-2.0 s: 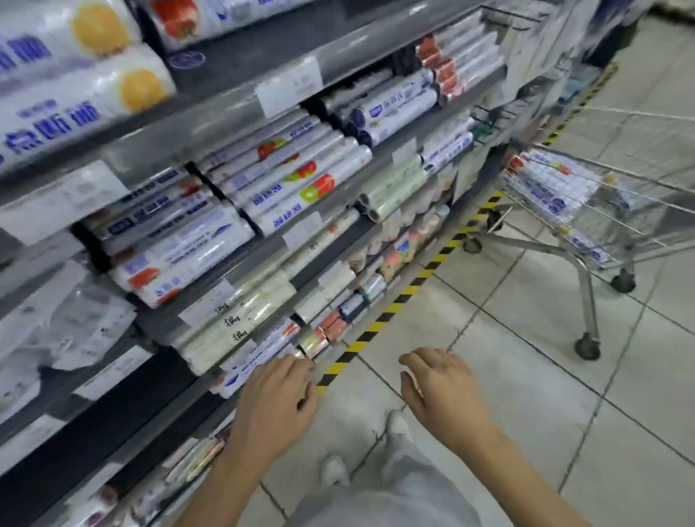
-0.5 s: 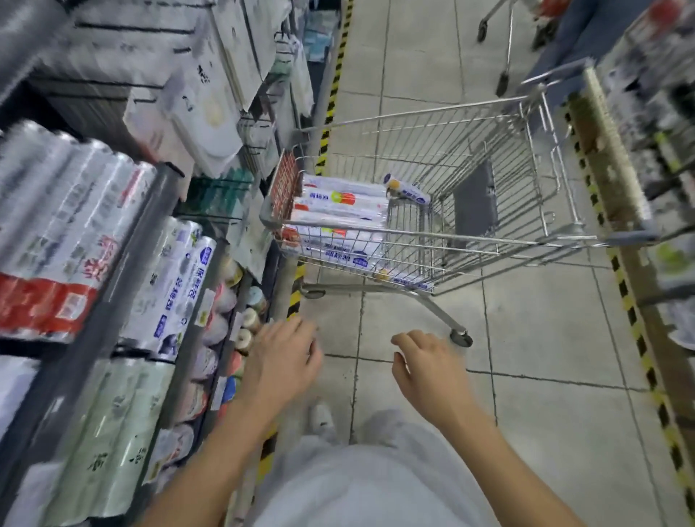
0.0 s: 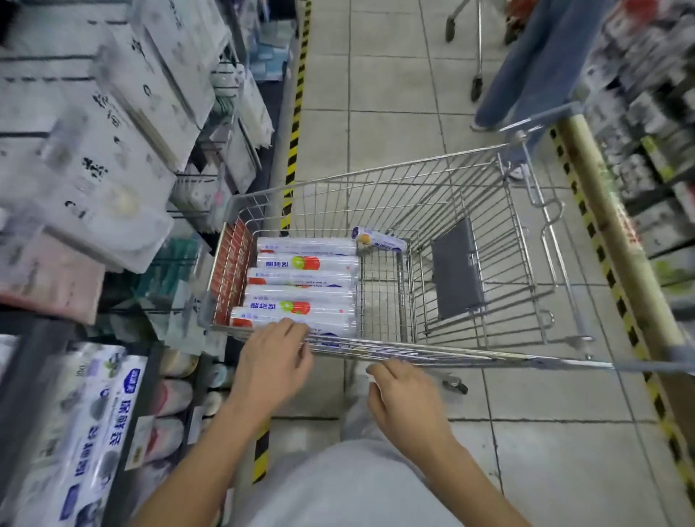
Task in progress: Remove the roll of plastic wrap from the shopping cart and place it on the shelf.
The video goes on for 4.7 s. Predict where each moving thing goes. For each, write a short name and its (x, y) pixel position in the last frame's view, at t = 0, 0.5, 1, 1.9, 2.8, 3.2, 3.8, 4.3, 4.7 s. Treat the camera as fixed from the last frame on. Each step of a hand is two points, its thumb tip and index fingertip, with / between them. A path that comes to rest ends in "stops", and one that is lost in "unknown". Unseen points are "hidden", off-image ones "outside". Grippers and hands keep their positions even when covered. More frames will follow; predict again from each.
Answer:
short white roll with orange-slice label: (381, 351) (381, 351) (372, 349) (344, 280) (323, 283) (310, 251) (273, 256) (193, 474) outside
short white roll with orange-slice label: (379, 239) (379, 239) (379, 239) (379, 239) (370, 235) (371, 223) (332, 204) (221, 343) outside
left hand: (303, 348)/(302, 343) (313, 303)/(311, 310) (326, 290)/(323, 295) (341, 265)/(343, 272) (318, 268)/(322, 275) (308, 229)/(314, 242) (259, 218)/(269, 239) (129, 467)/(148, 439) unknown
right hand: (377, 389)/(375, 387) (385, 314)/(385, 309) (382, 353)/(379, 341) (345, 277)/(340, 278) (373, 244)/(379, 233) (368, 219)/(371, 216) (323, 194)/(322, 188) (200, 340)/(188, 331) unknown

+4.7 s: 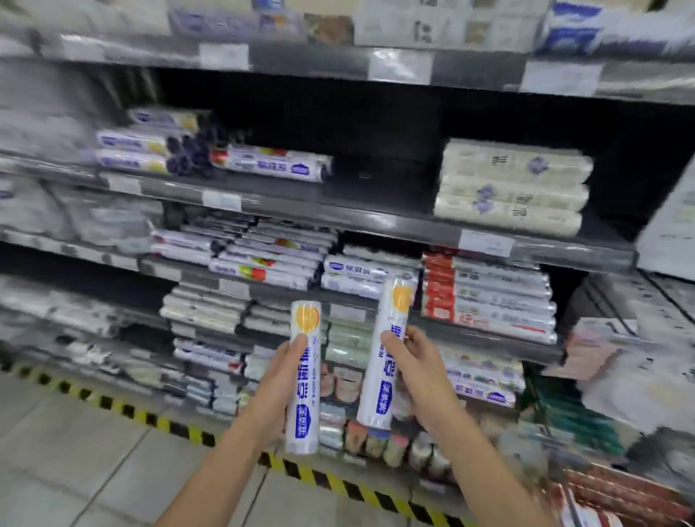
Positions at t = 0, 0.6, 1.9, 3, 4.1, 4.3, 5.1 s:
short white roll with orange-slice label: (304, 377) (8, 341) (56, 176) (65, 167) (113, 115) (126, 120) (126, 119)
short white roll with orange-slice label: (386, 353) (101, 282) (89, 109) (109, 105) stops
left hand: (307, 334)/(306, 346) outside/(28, 315) (48, 148)/(78, 166) (58, 143)/(88, 153) (97, 170)/(108, 161) (107, 175)/(109, 167) (85, 169)/(94, 163)
right hand: (384, 335)/(385, 327) (96, 266)/(106, 259) (85, 121)/(99, 103) (74, 131)/(80, 123) (113, 121)/(118, 100) (125, 123)/(129, 105) (113, 136)/(120, 131)

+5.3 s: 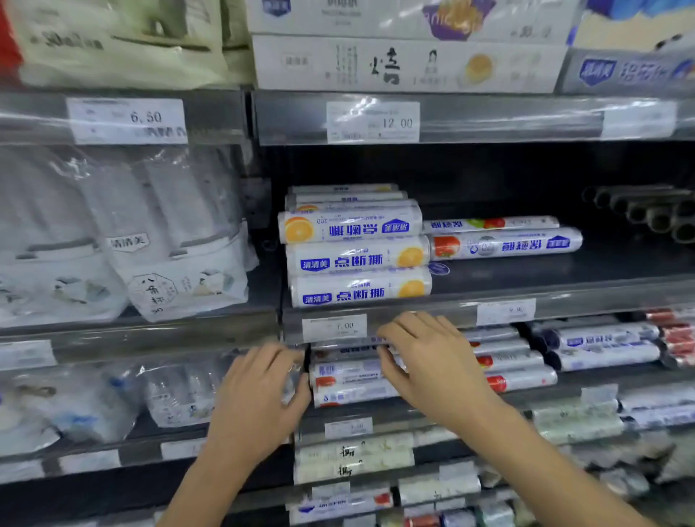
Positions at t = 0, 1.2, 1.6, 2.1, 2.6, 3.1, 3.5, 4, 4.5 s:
left hand: (302, 375)/(299, 365) outside outside outside outside outside outside outside outside
right hand: (387, 344)/(387, 344) outside outside outside outside outside outside outside outside

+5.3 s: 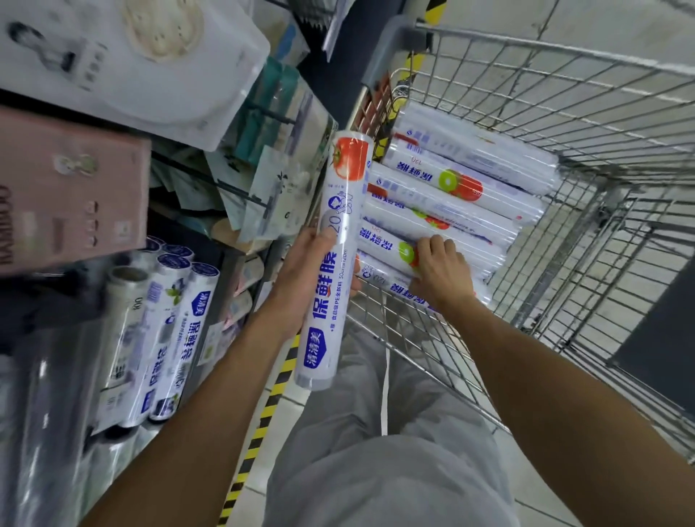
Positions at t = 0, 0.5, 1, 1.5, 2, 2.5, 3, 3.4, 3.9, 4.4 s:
long plastic wrap roll with tomato label: (335, 261) (321, 288) (312, 355) outside outside outside outside outside outside outside
long plastic wrap roll with kiwi label: (418, 258) (456, 267) (532, 314) outside hidden hidden outside outside outside outside
left hand: (336, 234)/(341, 243) (323, 237)/(355, 261) (293, 286)/(345, 295) unknown
right hand: (420, 284)/(426, 254) (432, 285)/(455, 249) (511, 280)/(517, 236) unknown

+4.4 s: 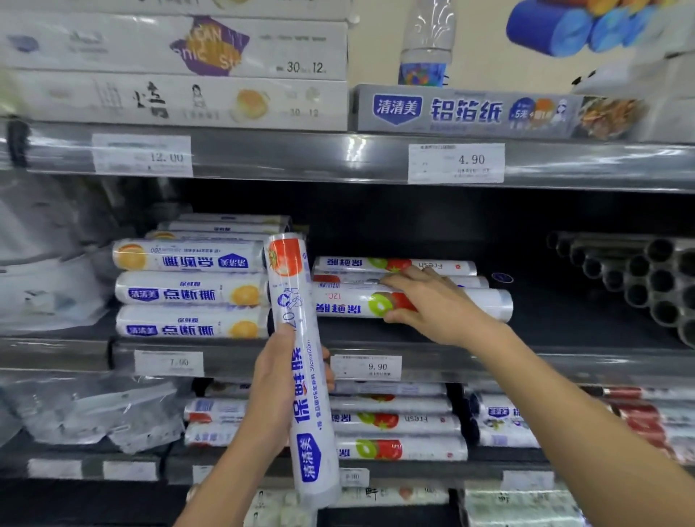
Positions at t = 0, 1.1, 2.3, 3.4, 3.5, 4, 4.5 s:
long plastic wrap roll with tomato label: (302, 369) (353, 316) (400, 298) hidden hidden hidden hidden
long plastic wrap roll with kiwi label: (404, 303) (402, 280) (402, 280) hidden hidden hidden hidden
left hand: (291, 323)/(321, 351) (338, 310)/(348, 294) (346, 358)/(340, 336) outside outside outside outside
right hand: (383, 313)/(381, 277) (344, 330)/(347, 293) (412, 320)/(412, 303) outside outside unknown

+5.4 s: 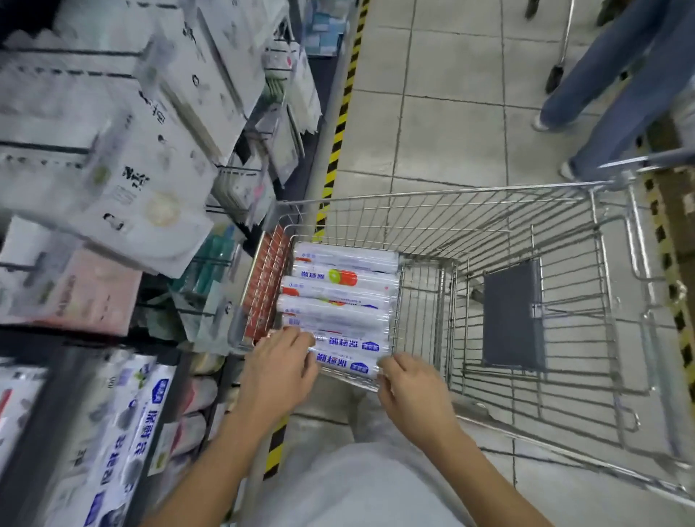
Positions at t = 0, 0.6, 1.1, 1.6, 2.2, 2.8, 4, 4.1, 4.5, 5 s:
long plastic wrap roll with tomato label: (333, 312) (333, 312) (332, 322) (313, 302) (285, 306) (267, 290) outside outside hidden hidden
long plastic wrap roll with tomato label: (337, 293) (337, 293) (337, 293) (337, 293) (342, 298) (325, 263) outside outside hidden hidden
left hand: (308, 355)/(308, 354) (307, 318)/(303, 329) (301, 323)/(298, 324) (306, 281)/(313, 288) (276, 273)/(301, 286) (252, 246)/(287, 271) unknown
right hand: (386, 384)/(386, 380) (358, 331)/(354, 310) (351, 340)/(356, 321) (331, 307)/(331, 313) (345, 308)/(337, 286) (325, 268)/(320, 249) outside unknown

